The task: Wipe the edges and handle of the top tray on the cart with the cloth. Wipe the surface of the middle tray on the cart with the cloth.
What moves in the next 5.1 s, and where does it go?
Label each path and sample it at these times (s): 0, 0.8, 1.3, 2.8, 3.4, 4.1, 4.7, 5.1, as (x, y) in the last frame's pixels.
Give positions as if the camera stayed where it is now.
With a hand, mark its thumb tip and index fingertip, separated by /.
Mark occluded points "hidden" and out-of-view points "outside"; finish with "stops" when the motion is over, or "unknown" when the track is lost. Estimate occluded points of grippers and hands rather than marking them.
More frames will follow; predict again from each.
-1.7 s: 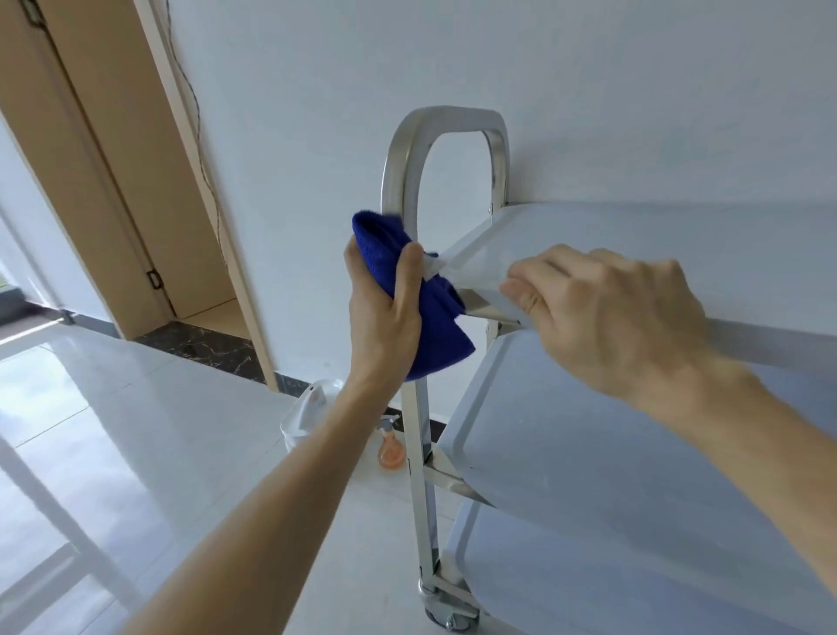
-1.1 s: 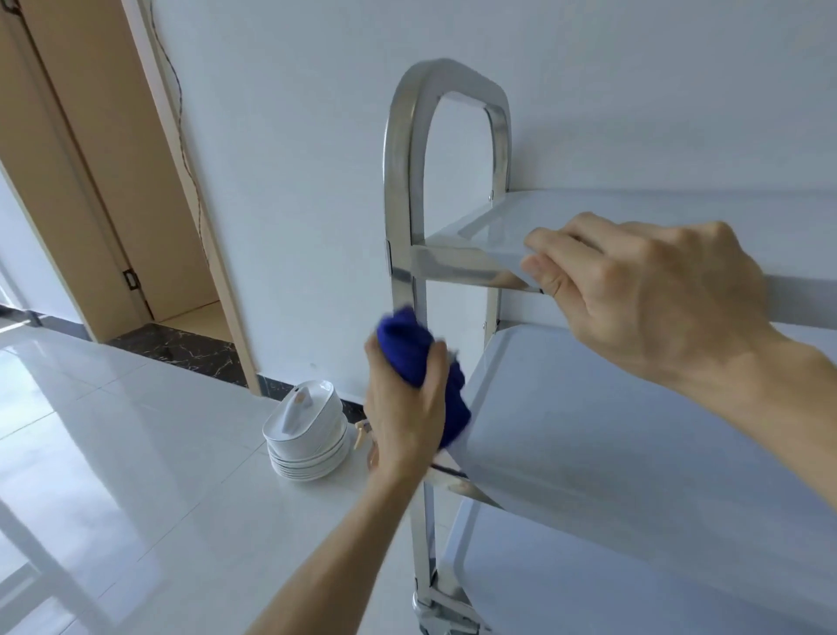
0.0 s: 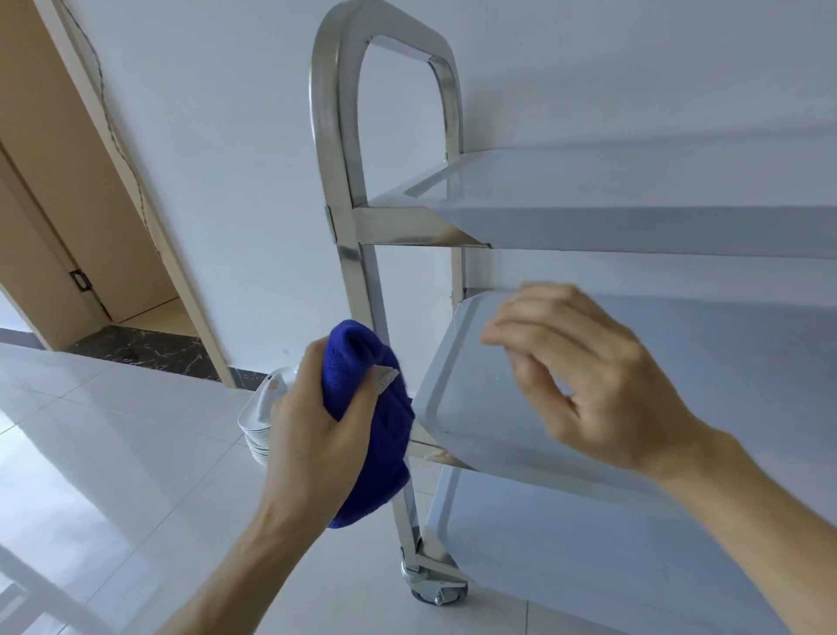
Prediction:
blue cleaning cloth: (368, 422) (570, 462) (572, 453) (613, 455) outside outside outside outside
left hand: (375, 364)/(364, 358) (536, 421)/(543, 399) (490, 359)/(507, 337) (458, 387)/(467, 373) (593, 431)/(597, 413) (679, 430)/(665, 437) (702, 443)/(693, 440) (699, 446)/(699, 425)
right hand: (520, 333)/(496, 328) (608, 401)/(618, 409) (600, 396)/(602, 365) (585, 487)/(576, 422) outside outside outside outside

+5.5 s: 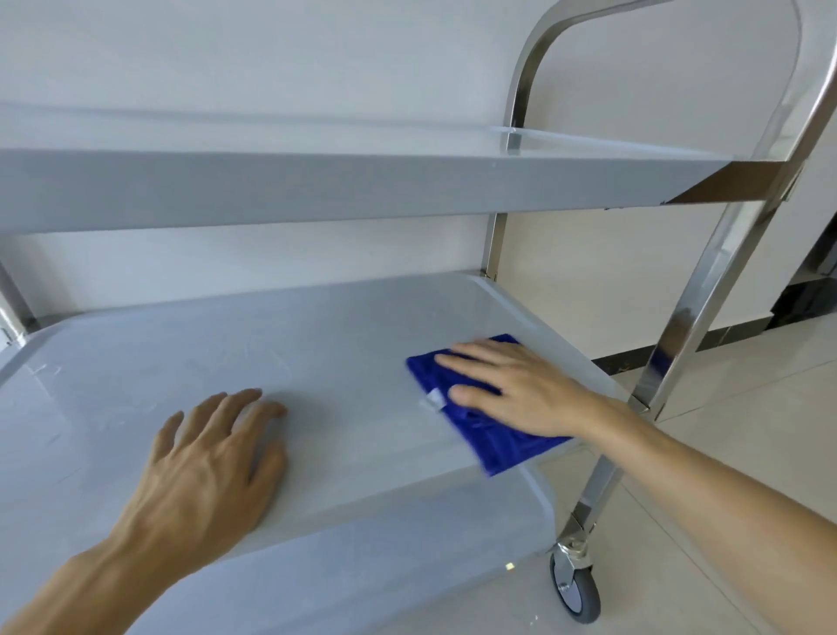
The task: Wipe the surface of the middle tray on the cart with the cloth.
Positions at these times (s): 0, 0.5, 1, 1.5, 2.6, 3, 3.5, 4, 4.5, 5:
blue cleaning cloth: (490, 397) (429, 326) (485, 320) (360, 339) (291, 410) (371, 338) (343, 362) (236, 390) (278, 315) (322, 329)
left hand: (274, 442)/(284, 412) (275, 436)/(293, 383) (285, 443)/(296, 409) (281, 458)/(284, 434) (85, 470)/(129, 445) (79, 474)/(124, 450) (74, 472)/(122, 450) (71, 476)/(119, 450) (72, 479)/(116, 455) (66, 473)/(121, 447)
right hand: (454, 388)/(439, 353) (383, 315)/(400, 299) (449, 310)/(455, 293) (316, 342)/(319, 310) (224, 420)/(235, 363) (316, 329)/(341, 310) (297, 360)/(300, 329) (188, 401)/(182, 359) (226, 311)/(262, 293) (294, 329)/(288, 310)

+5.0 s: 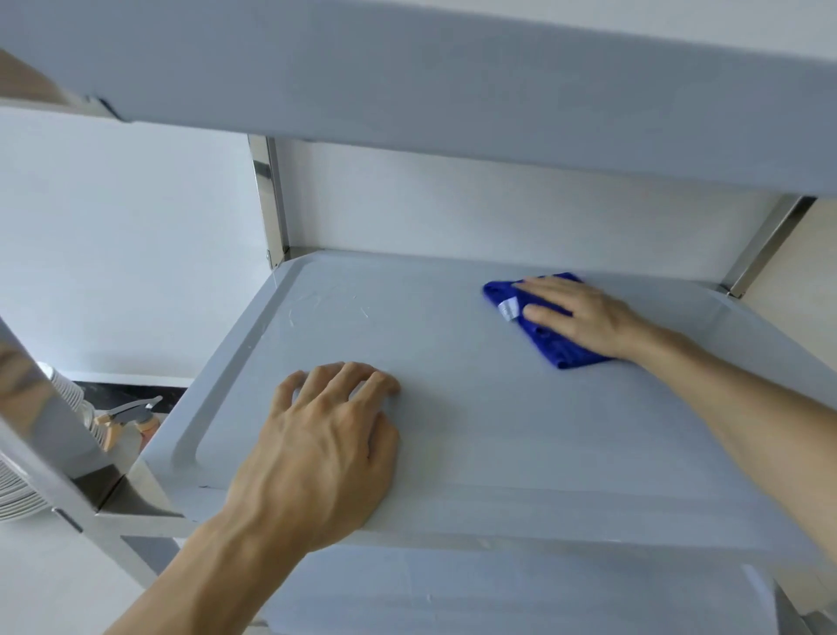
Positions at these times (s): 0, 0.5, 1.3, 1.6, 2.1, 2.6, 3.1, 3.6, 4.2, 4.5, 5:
blue cleaning cloth: (553, 318) (450, 354) (437, 388) (248, 400) (301, 338) (310, 338) (334, 277) (399, 307) (436, 430) (433, 521) (470, 536)
left hand: (374, 414)/(394, 395) (373, 406)/(373, 360) (527, 397)/(495, 345) (342, 407)/(298, 341) (381, 334)/(329, 306) (377, 343)/(349, 299) (395, 271)/(359, 249) (461, 310)/(439, 273) (521, 444)/(502, 386) (426, 414)/(447, 368) (358, 388)/(402, 395)
right hand: (526, 312)/(515, 288) (404, 336)/(406, 303) (566, 375)/(536, 355) (515, 398)/(523, 355) (513, 395)/(519, 344) (511, 388)/(514, 344) (522, 391)/(513, 343) (520, 378)/(514, 345) (532, 371)/(518, 350) (523, 346)/(511, 355) (415, 593)/(394, 434)

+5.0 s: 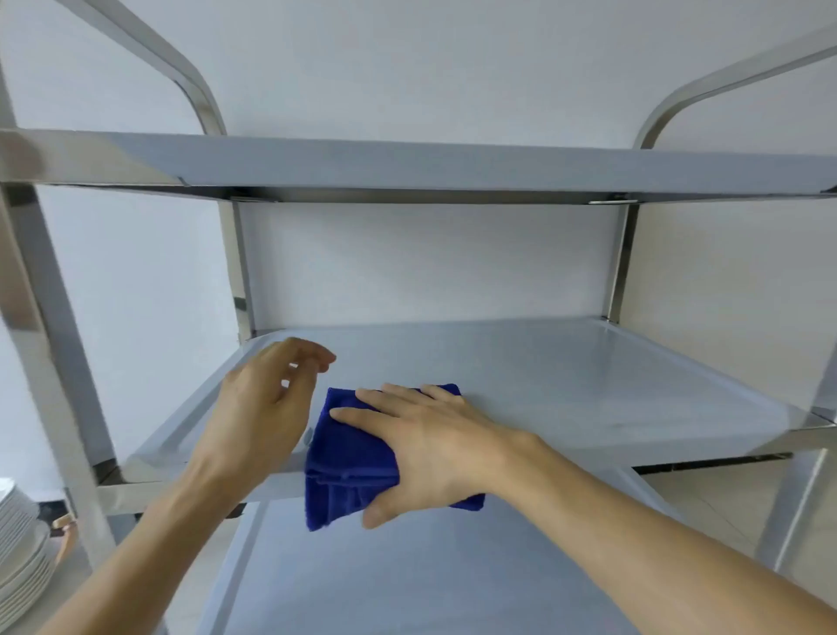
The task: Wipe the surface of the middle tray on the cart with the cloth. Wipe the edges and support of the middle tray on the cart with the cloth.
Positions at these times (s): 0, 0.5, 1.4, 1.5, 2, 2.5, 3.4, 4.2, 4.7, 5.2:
blue cleaning cloth: (390, 453) (631, 443) outside outside outside outside (809, 487) (770, 584) (662, 586) (634, 599)
left hand: (301, 360)/(332, 361) (502, 417)/(517, 410) (602, 471)/(597, 441) (596, 476)/(593, 435) (589, 474)/(598, 425) (614, 482)/(604, 430) (635, 489)/(648, 421) (481, 585)/(495, 537) (483, 586)/(480, 541) (483, 583)/(471, 562)
right hand: (358, 522)/(334, 407) (615, 482)/(571, 406) outside (822, 258)/outside (805, 349)/outside (821, 395)/(809, 395) (760, 446)/(788, 452) (747, 560)/(750, 557) (608, 543)/(606, 530) (608, 613)/(584, 561)

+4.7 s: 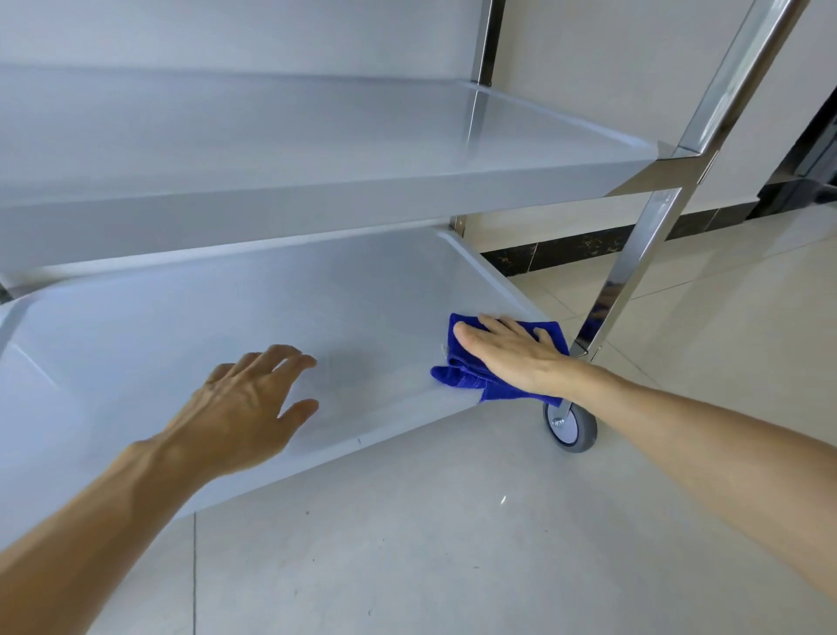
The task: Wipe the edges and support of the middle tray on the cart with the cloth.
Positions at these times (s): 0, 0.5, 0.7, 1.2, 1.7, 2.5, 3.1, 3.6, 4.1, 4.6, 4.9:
blue cleaning cloth: (506, 357) (478, 374) (532, 339) (427, 354) (449, 290) (459, 272) (461, 265) (327, 281) (369, 353) (310, 429) (354, 422)
left hand: (316, 396)/(315, 351) (314, 393)/(308, 375) (305, 400)/(302, 384) (296, 398)/(298, 376) (297, 397)/(302, 378) (303, 396)/(301, 375) (303, 391)/(304, 376) (299, 391)/(299, 380) (259, 394)/(260, 360) (149, 456)/(180, 397) (147, 462)/(181, 402)
right hand: (457, 328)/(459, 320) (452, 392)/(433, 350) (497, 324)/(491, 303) (396, 371)/(383, 335) (400, 285)/(408, 273) (420, 265)/(434, 265) (427, 261)/(433, 257) (287, 293)/(284, 272) (339, 373)/(324, 336) (250, 501)/(251, 406) (339, 491)/(301, 420)

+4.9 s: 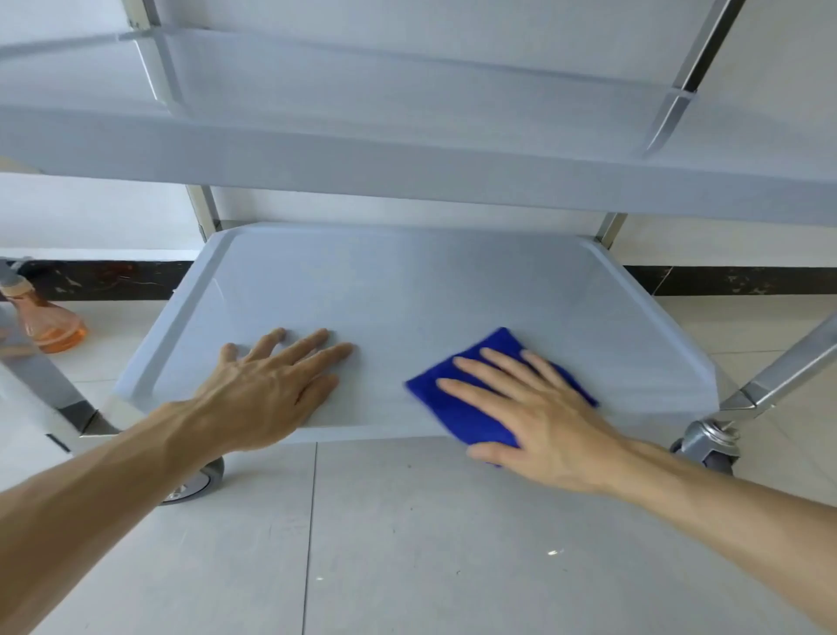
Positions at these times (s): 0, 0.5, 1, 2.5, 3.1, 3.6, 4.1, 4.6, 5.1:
blue cleaning cloth: (497, 390) (517, 340) (491, 345) (396, 244) (387, 350) (384, 372) (180, 384) (215, 373) (324, 335)
left hand: (332, 374)/(350, 334) (292, 340)/(297, 309) (289, 340)/(294, 301) (281, 335)/(284, 295) (288, 338)/(290, 305) (459, 381)/(444, 329) (229, 410)/(239, 361) (282, 369)/(265, 322) (382, 344)/(371, 300)
right hand: (472, 449)/(449, 376) (469, 334)/(479, 304) (460, 350)/(453, 311) (362, 240)/(368, 224) (343, 361)/(339, 320) (495, 334)/(481, 320) (491, 343)/(472, 328) (407, 342)/(403, 318) (433, 344)/(429, 325)

